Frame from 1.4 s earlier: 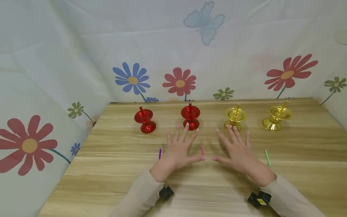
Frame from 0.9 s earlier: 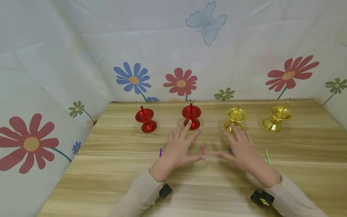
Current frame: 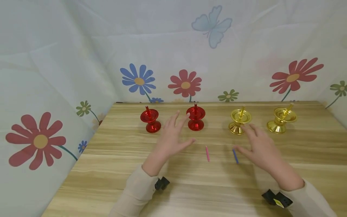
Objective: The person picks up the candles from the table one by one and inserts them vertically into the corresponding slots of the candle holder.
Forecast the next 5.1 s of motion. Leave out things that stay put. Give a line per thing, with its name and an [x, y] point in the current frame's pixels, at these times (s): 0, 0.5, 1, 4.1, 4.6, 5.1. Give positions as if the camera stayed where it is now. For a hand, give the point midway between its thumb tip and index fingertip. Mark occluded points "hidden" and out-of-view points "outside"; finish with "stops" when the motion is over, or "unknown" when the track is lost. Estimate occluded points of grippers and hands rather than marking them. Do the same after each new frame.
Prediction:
green candle: [273, 159] [273, 159] [273, 159] hidden [267, 155] [267, 155]
left hand: [189, 126] [175, 116] [165, 112] [140, 117] stops
right hand: [231, 135] [245, 133] [255, 132] unknown

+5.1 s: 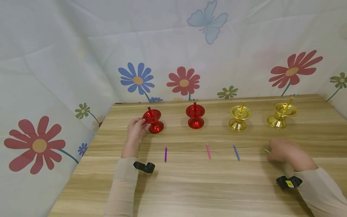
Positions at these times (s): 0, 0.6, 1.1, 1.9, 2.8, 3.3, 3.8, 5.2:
green candle: [268, 151] [266, 148] [263, 144] [251, 135] [237, 124] [224, 120] [207, 116] [168, 106]
right hand: [266, 154] [262, 152] [258, 148] [246, 139] [232, 125] [218, 121] [203, 118] [163, 108]

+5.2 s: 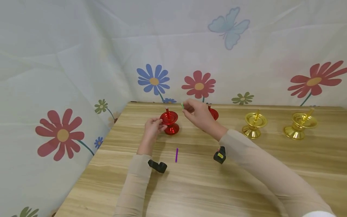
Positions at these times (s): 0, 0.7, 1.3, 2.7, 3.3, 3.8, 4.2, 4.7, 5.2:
green candle: [183, 107] [171, 102] [170, 100] [167, 101] stops
left hand: [158, 119] [159, 119] [159, 119] [159, 119] [159, 119] [159, 119] [159, 119] [152, 118] [152, 114]
right hand: [178, 110] [167, 104] [166, 100] [163, 102] [163, 104] [163, 105] [163, 105] [169, 105] [175, 107]

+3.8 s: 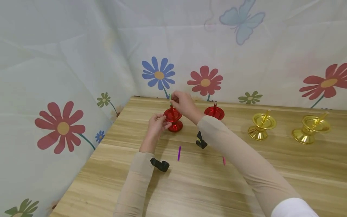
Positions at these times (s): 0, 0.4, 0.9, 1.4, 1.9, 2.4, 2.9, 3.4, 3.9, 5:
left hand: [162, 116] [163, 116] [155, 114] [156, 111] [170, 109] [187, 107] [194, 106] [198, 109] [202, 110] [203, 111]
right hand: [167, 101] [168, 102] [173, 101] [180, 104] [195, 110] [214, 118] [227, 129] [235, 142] [248, 155] [251, 158]

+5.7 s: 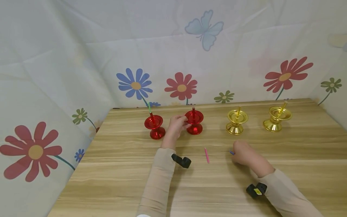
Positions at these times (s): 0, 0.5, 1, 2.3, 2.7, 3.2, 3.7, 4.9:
blue candle: [233, 153] [232, 150] [231, 146] [215, 122] [211, 118] [205, 111] [200, 105] [194, 101]
right hand: [232, 155] [231, 153] [227, 148] [211, 124] [207, 118] [200, 110] [196, 105] [191, 100]

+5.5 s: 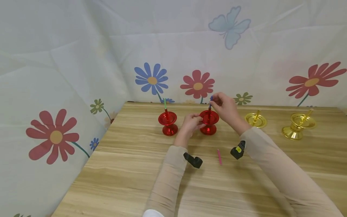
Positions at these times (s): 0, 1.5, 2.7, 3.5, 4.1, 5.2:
left hand: [198, 116] [198, 117] [199, 114] [214, 129] [216, 145] [214, 153]
right hand: [206, 101] [207, 104] [243, 107] [263, 110] [263, 118] [260, 120]

